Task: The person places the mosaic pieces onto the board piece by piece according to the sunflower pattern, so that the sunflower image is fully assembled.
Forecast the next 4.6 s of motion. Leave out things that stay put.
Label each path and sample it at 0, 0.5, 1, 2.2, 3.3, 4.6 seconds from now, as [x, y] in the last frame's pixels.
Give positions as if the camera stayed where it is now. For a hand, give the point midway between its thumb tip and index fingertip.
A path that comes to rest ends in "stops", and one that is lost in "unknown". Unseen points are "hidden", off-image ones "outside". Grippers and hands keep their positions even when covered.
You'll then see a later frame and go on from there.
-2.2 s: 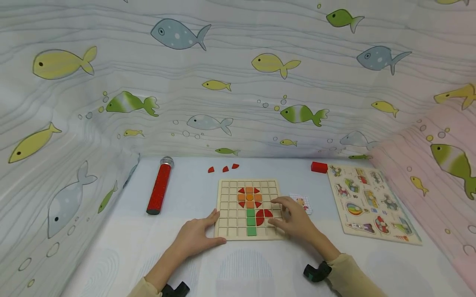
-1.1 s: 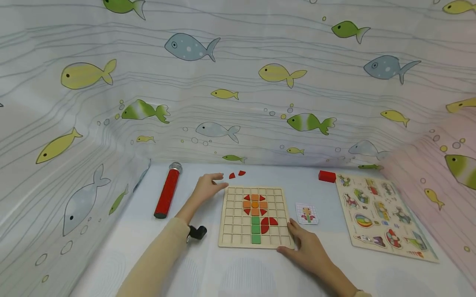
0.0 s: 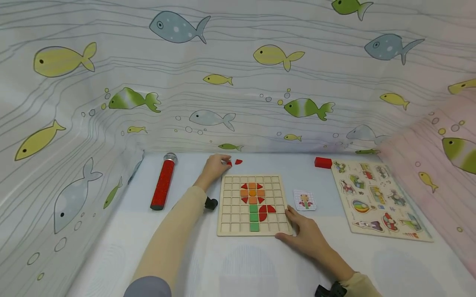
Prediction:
red quarter-circle mosaic piece: [229, 164] [229, 167] [228, 166] [229, 167] [245, 209] [245, 210]
left hand: [227, 161] [224, 163] [223, 168] [225, 168] [242, 210] [242, 212]

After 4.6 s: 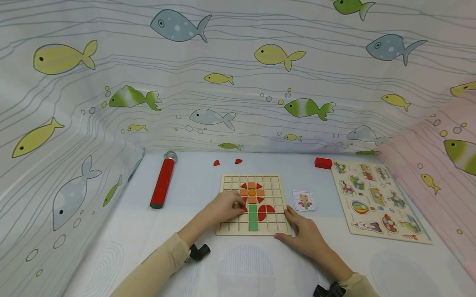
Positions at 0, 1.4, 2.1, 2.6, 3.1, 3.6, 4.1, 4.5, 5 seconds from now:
red quarter-circle mosaic piece: [216, 163] [216, 163] [216, 162] [214, 161] [214, 169] [233, 207] stops
left hand: [241, 211] [214, 163] [213, 160] [211, 160] [213, 171] [232, 208] [234, 210] stops

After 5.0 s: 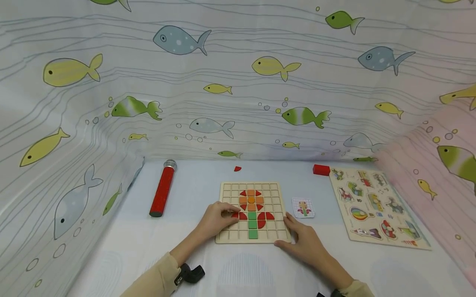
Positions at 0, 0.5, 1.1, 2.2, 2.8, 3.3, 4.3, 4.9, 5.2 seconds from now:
left hand: [235, 217] [236, 211] [230, 172] [233, 168] [234, 167] [228, 167] [228, 171] stops

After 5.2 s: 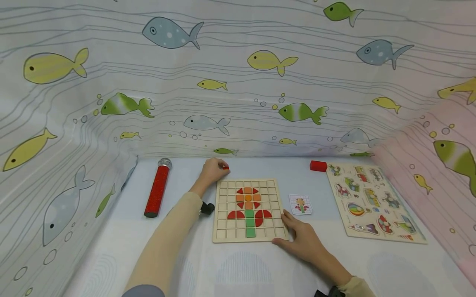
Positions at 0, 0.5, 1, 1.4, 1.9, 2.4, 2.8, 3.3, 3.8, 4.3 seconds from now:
red quarter-circle mosaic piece: [225, 167] [226, 167] [226, 166] [224, 167] [237, 201] [240, 223] stops
left hand: [224, 169] [222, 167] [223, 167] [222, 168] [234, 203] [238, 227] [239, 226] [235, 216] [217, 223] [217, 224]

